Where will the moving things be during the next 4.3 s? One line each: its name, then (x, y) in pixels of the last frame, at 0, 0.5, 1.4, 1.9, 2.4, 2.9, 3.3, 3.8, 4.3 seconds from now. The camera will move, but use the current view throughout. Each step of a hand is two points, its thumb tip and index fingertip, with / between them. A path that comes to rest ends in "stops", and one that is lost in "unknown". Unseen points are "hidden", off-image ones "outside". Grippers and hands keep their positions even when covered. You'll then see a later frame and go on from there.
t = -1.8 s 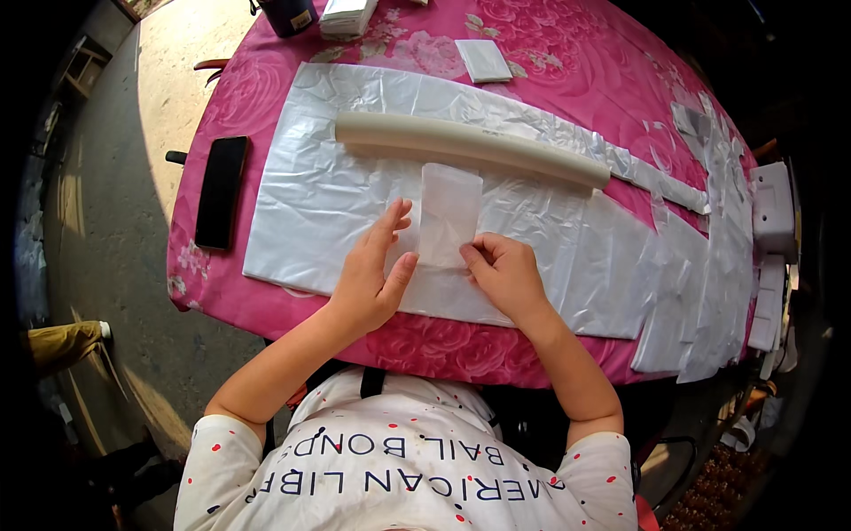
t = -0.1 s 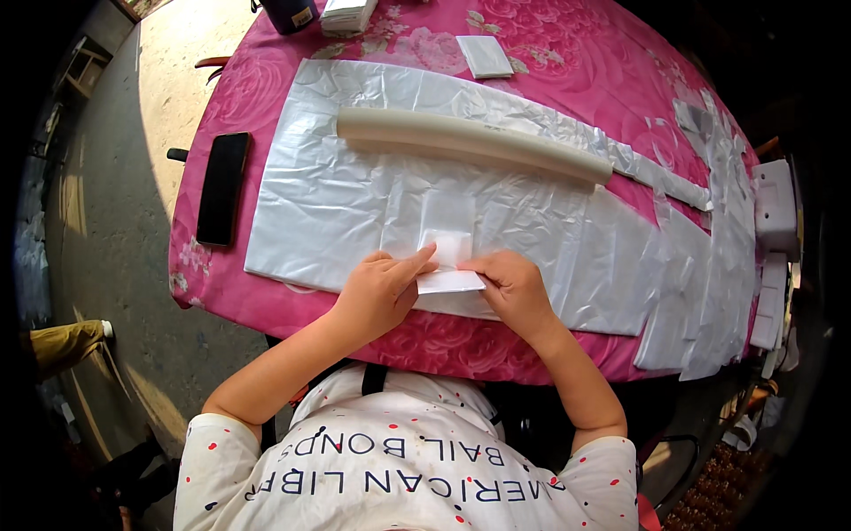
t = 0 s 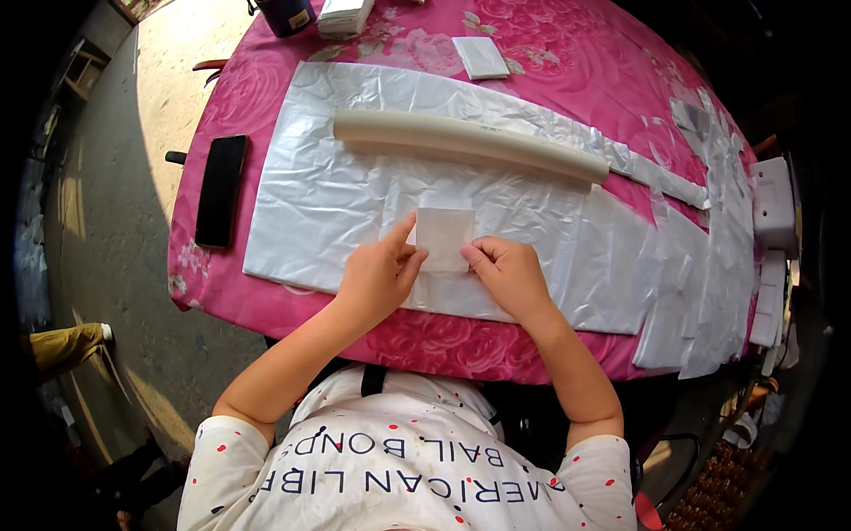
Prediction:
white plastic pipe: (475, 141) (475, 141) (475, 141) (475, 141) (475, 141) (475, 141) (476, 146) (558, 245) (568, 250)
small folded white plastic bag: (444, 239) (447, 231) (443, 233) (346, 347) (366, 302) (498, 67) (501, 60) stops
white plastic bag: hidden hidden hidden hidden hidden (438, 211) (438, 211) (438, 211) (484, 201)
left hand: (419, 256)/(410, 213) (440, 260)/(447, 210) (439, 279)/(409, 205) (337, 364)/(348, 360) (346, 357)/(341, 329) (359, 357)/(359, 329) (372, 349)/(377, 322) (519, 310)/(542, 249) (552, 321)/(566, 260)
right hand: (465, 249)/(468, 258) (464, 235)/(469, 258) (474, 252)/(486, 233) (328, 360)/(323, 305) (390, 300)/(388, 292) (500, 67)/(517, 66) (538, 183)/(543, 144) (538, 309)/(556, 270) (672, 281)/(683, 269)

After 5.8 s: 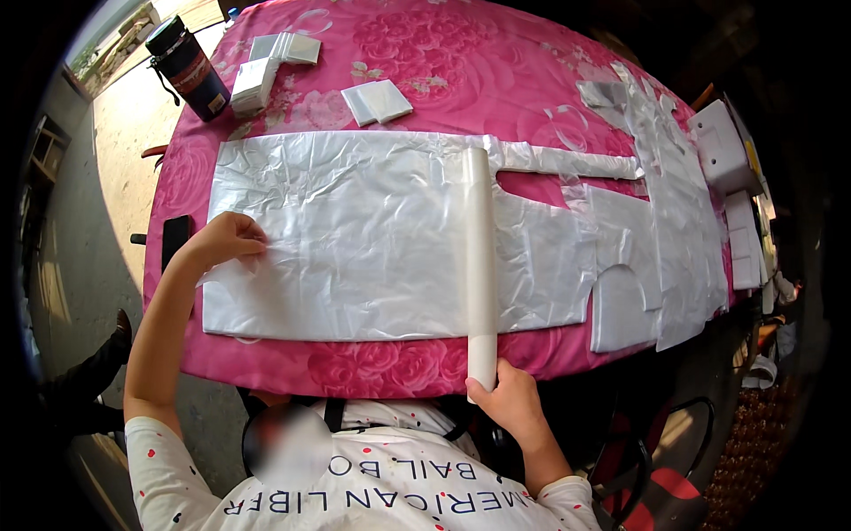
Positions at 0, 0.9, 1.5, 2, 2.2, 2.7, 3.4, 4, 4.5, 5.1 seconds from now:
white plastic pipe: (481, 263) (478, 269) (479, 275) (479, 275) (479, 275) (479, 275) (479, 275) (478, 277) (382, 265) (282, 262)
white plastic bag: (366, 239) (382, 236) (386, 228) (393, 231) (393, 230) (369, 226) (328, 226) (355, 225) (327, 233) (281, 234)
left hand: (261, 252)/(261, 245) (460, 294)/(457, 250) (462, 298)/(462, 254) (464, 297)/(463, 255) (463, 298)/(462, 255) (459, 298)/(457, 256) (434, 270)/(434, 228) (436, 147)/(445, 165) (285, 247)/(294, 231) (244, 360)/(242, 340)
right hand: (468, 381)/(488, 371) (475, 258)/(491, 273) (637, 148)/(628, 131) (601, 156)/(604, 152) (616, 168)/(616, 166) (582, 27)/outside (334, 306)/(318, 239) (479, 332)/(476, 284) (320, 368)/(295, 329) (280, 313)/(255, 270)

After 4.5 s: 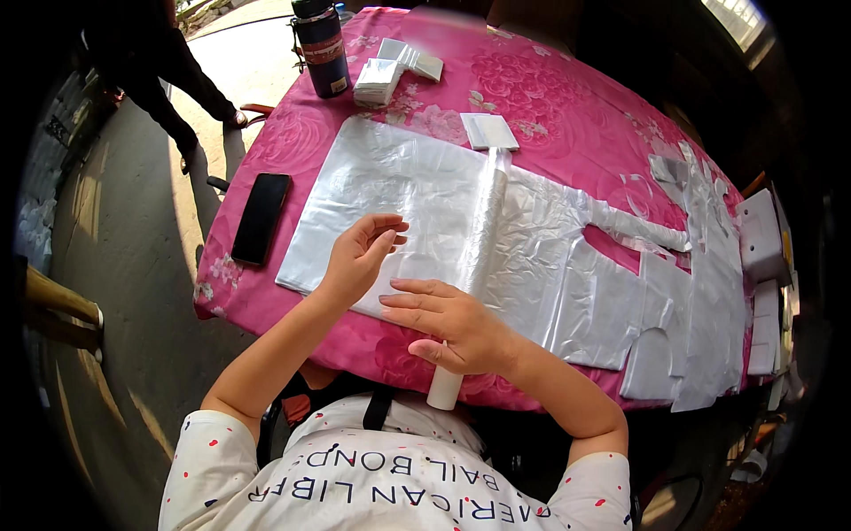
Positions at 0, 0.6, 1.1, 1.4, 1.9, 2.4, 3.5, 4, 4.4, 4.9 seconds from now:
white plastic pipe: (476, 272) (368, 248) (335, 230) (364, 218) (388, 248) (382, 298) (380, 345) (407, 344) (441, 273) (438, 287)
white plastic bag: (425, 232) (356, 221) (328, 202) (357, 196) (386, 226) (394, 273) (460, 260) (466, 257) (458, 238) (452, 243)
left hand: (391, 232)/(401, 220) (306, 327)/(309, 307) (329, 357)/(316, 315) (334, 360)/(367, 327) (360, 366)/(377, 355) (343, 336)/(370, 357) (322, 400)/(334, 398) (366, 357)/(373, 325) (431, 363)/(454, 315) (435, 400)/(450, 342)
right hand: (406, 347)/(386, 307) (362, 292)/(347, 245) (304, 230)/(340, 182) (332, 212)/(336, 204) (356, 255)/(357, 244) (392, 245)/(400, 241) (524, 191)/(523, 196) (525, 184)/(523, 188) (493, 177)/(493, 181) (449, 312)/(447, 272)

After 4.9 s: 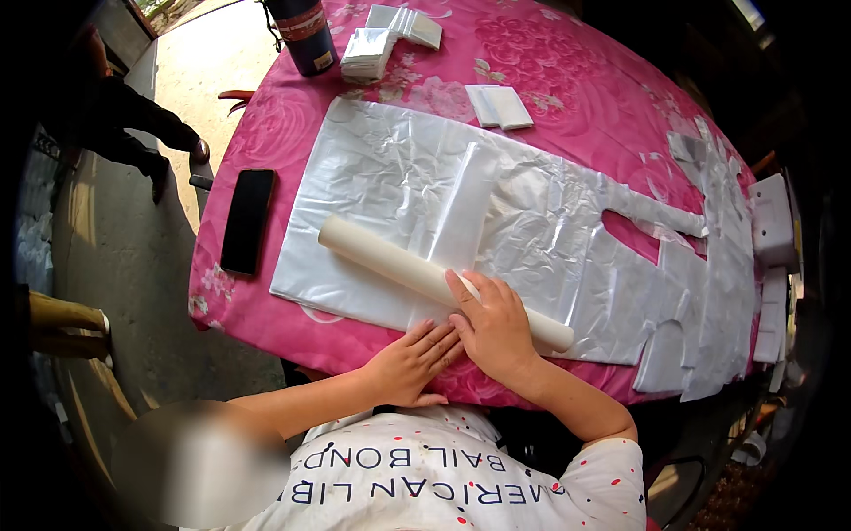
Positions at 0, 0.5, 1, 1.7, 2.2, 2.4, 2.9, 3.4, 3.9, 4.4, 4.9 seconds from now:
white plastic pipe: (445, 284) (531, 251) (468, 183) stops
white plastic bag: (459, 232) (448, 262) (440, 273) (438, 296) (439, 302) (442, 272) (443, 254) (446, 252) (438, 301) (440, 265) (450, 268)
left hand: (447, 400)/(460, 340) (429, 391)/(458, 334) (435, 403)/(460, 365) (425, 398)/(426, 375) (414, 323)/(435, 292) (420, 287)/(412, 246) (447, 327)/(437, 268) (424, 286)/(438, 258) (408, 336)/(434, 308) (422, 275)/(411, 239) (472, 305)/(457, 241)
right hand: (459, 313)/(456, 271) (547, 289)/(551, 248) (489, 197)/(473, 164) (456, 322)/(439, 304) (465, 317)/(454, 302) (463, 286)/(460, 285) (462, 283)/(471, 269) (480, 266)/(455, 245) (459, 321)/(447, 310) (461, 277)/(465, 286) (463, 271)/(467, 287)

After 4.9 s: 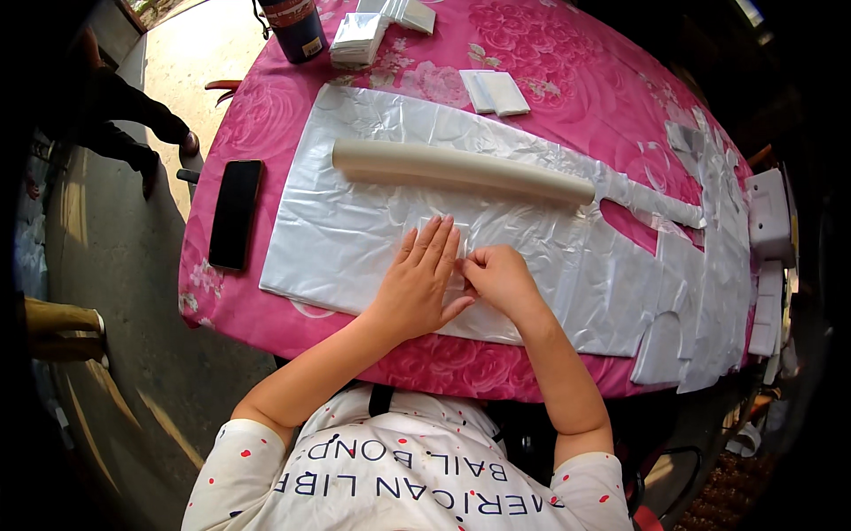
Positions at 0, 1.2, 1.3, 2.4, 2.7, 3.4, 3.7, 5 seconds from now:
white plastic pipe: (467, 169) (467, 169) (467, 169) (467, 169) (512, 225) (568, 275) stops
white plastic bag: (445, 259) (347, 376) (347, 375) (509, 92) stops
white plastic bag: (487, 228) (487, 228) (487, 228) (487, 228) (487, 228) (487, 228) (499, 229) (526, 240)
left hand: (469, 297)/(452, 231) (348, 385)/(356, 383) (349, 388)/(356, 386) (385, 353)/(397, 332) (439, 345)/(463, 313) (554, 342)/(576, 288) (555, 343)/(576, 279) (585, 338)/(587, 278)
right hand: (459, 261)/(463, 278) (341, 389)/(334, 339) (342, 390)/(330, 346) (512, 155)/(515, 129) (547, 299)/(561, 264) (649, 302)/(664, 283) (675, 322)/(688, 315) (623, 326)/(634, 323)

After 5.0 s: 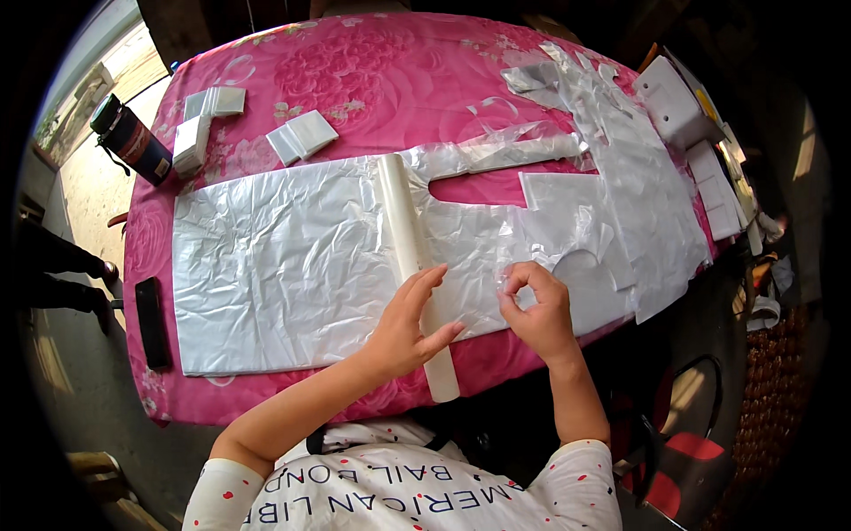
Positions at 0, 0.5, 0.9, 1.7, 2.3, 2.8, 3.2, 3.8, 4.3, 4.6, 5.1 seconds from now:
white plastic pipe: (412, 269) (412, 269) (415, 267) (422, 265) (423, 265) (425, 265) (430, 272) (431, 272) (422, 277) stops
white plastic bag: (372, 255) (362, 254) (353, 263) (321, 259) (324, 265) (322, 262) (322, 262) (286, 265) (319, 263) (322, 260) (329, 258)
left hand: (459, 325)/(439, 266) (402, 302)/(406, 301) (264, 306)/(269, 301) (398, 323)/(414, 282) (403, 302)/(397, 254) (406, 290)/(406, 246) (385, 294)/(378, 247) (164, 292)/(153, 268) (404, 299)/(401, 259) (409, 304)/(404, 261) (413, 303)/(405, 262)
right hand: (504, 296)/(513, 288) (400, 338)/(409, 311) (423, 371)/(455, 357) (425, 379)/(453, 371) (425, 379)/(454, 373) (429, 381)/(455, 373) (433, 381)/(458, 370) (437, 379)/(463, 368) (428, 381)/(458, 371) (430, 189)/(426, 205) (589, 102)/(579, 89)

